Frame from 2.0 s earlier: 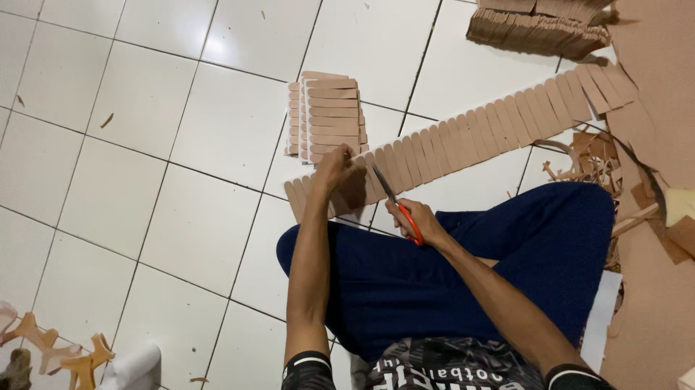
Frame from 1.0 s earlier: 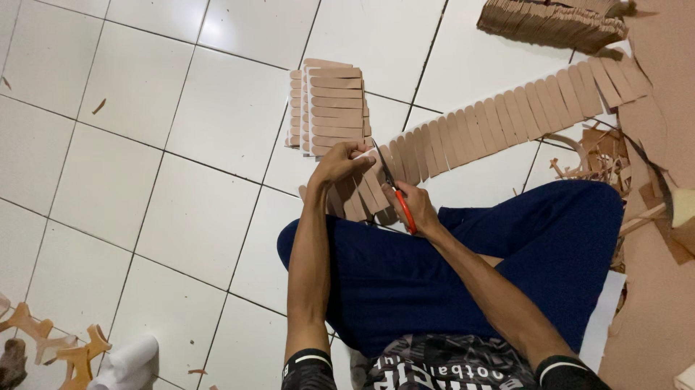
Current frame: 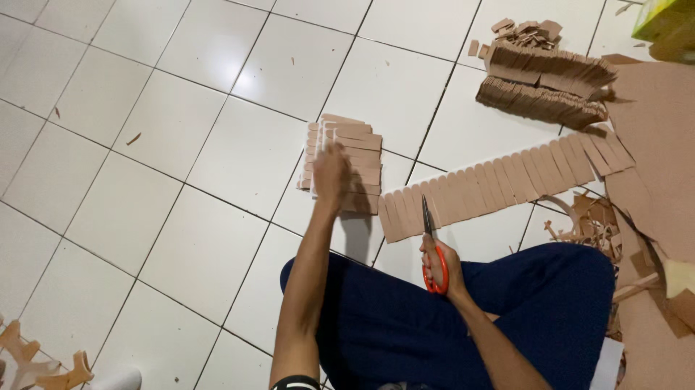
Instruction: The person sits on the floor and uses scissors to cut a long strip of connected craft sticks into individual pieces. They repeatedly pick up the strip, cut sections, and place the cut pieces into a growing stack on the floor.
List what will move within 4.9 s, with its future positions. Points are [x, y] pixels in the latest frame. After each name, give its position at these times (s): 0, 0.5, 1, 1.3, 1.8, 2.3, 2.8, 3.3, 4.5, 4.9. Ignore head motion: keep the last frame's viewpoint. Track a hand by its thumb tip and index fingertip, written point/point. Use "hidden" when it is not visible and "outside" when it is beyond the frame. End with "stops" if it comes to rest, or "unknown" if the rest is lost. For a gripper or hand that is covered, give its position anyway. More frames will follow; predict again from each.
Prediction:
red-handled scissors: [432, 243] [450, 237] [448, 240] [435, 245] [425, 253] [423, 249] [417, 246] [414, 240] [449, 240] [436, 243]
long strip of connected tan sticks: [505, 182] [501, 182] [459, 201] [454, 201] [442, 199] [443, 199] [447, 199] [453, 199] [432, 211] [428, 207]
left hand: [348, 158]/[341, 151] [394, 211]/[380, 183] [370, 219]/[365, 198] [406, 218]/[392, 197] [387, 203]/[385, 203] [383, 205]/[383, 205] [384, 208]/[385, 210] [389, 210]/[388, 216] [390, 216]/[385, 194] [407, 199]/[401, 192]
right hand: [426, 235]/[422, 253] [453, 228]/[433, 237] [450, 229]/[430, 241] [431, 236]/[423, 255] [415, 247]/[418, 266] [416, 245]/[417, 265] [411, 240]/[411, 259] [404, 237]/[412, 257] [448, 227]/[438, 246] [428, 238]/[427, 256]

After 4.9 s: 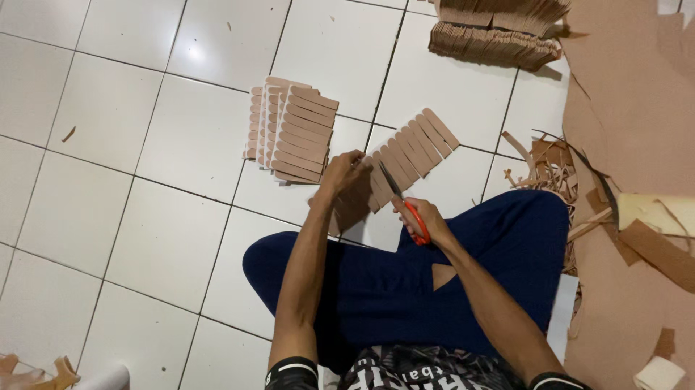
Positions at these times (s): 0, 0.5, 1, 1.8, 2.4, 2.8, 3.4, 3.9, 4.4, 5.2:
red-handled scissors: [404, 204] [395, 202] [395, 204] [469, 183] [452, 175] [428, 177] [389, 174] [394, 177] [395, 175] [409, 170]
long strip of connected tan sticks: [393, 168] [389, 174] [399, 176] [429, 170] [306, 126] hidden hidden hidden hidden hidden
stack of tan stick sections: [292, 130] [292, 130] [292, 130] [292, 130] [292, 130] [297, 126] [358, 159] [363, 173] [344, 161] [370, 167]
left hand: [371, 162]/[365, 156] [361, 169]/[362, 172] [368, 176]/[368, 179] [426, 179]/[406, 142] [305, 134]/[278, 123] [306, 140]/[254, 121] [356, 168]/[312, 148] [360, 182]/[329, 159] [351, 184]/[302, 152] [371, 179]/[341, 160]
right hand: [395, 199]/[397, 217] [384, 201]/[392, 214] [384, 199]/[396, 215] [477, 170]/[457, 182] [451, 162]/[441, 180] [411, 183]/[423, 175] [382, 187]/[393, 170] [383, 188]/[395, 171] [387, 184]/[393, 169] [398, 169]/[399, 165]

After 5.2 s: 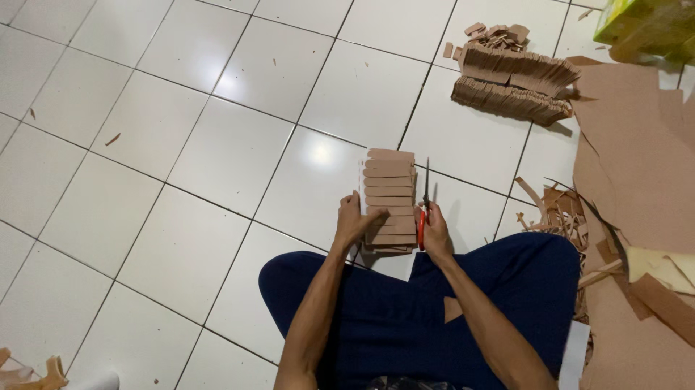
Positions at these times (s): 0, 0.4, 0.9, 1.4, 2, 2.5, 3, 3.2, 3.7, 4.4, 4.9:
red-handled scissors: [425, 208] [424, 208] [440, 206] [437, 214] [430, 232] [427, 230] [428, 209] [448, 217] [492, 257] [420, 258] [400, 257]
stack of tan stick sections: [388, 202] [387, 206] [387, 203] [395, 151] [433, 61] [444, 50] stops
left hand: [387, 213]/[359, 193] [384, 212]/[359, 202] [379, 209]/[363, 199] [388, 156]/[367, 147] [430, 88]/[394, 60] [387, 140]/[381, 124] [389, 236]/[384, 215] [396, 250]/[391, 244] [405, 263]/[403, 251] [417, 241]/[424, 247] [398, 240]/[406, 248]
right hand: [414, 207]/[415, 203] [415, 203]/[413, 203] [428, 214]/[441, 200] [432, 218]/[438, 215] [429, 235]/[432, 234] [423, 243]/[435, 223] [418, 215]/[437, 200] [428, 210]/[433, 217] [471, 256]/[468, 256] [473, 261]/[477, 251] [658, 244]/outside

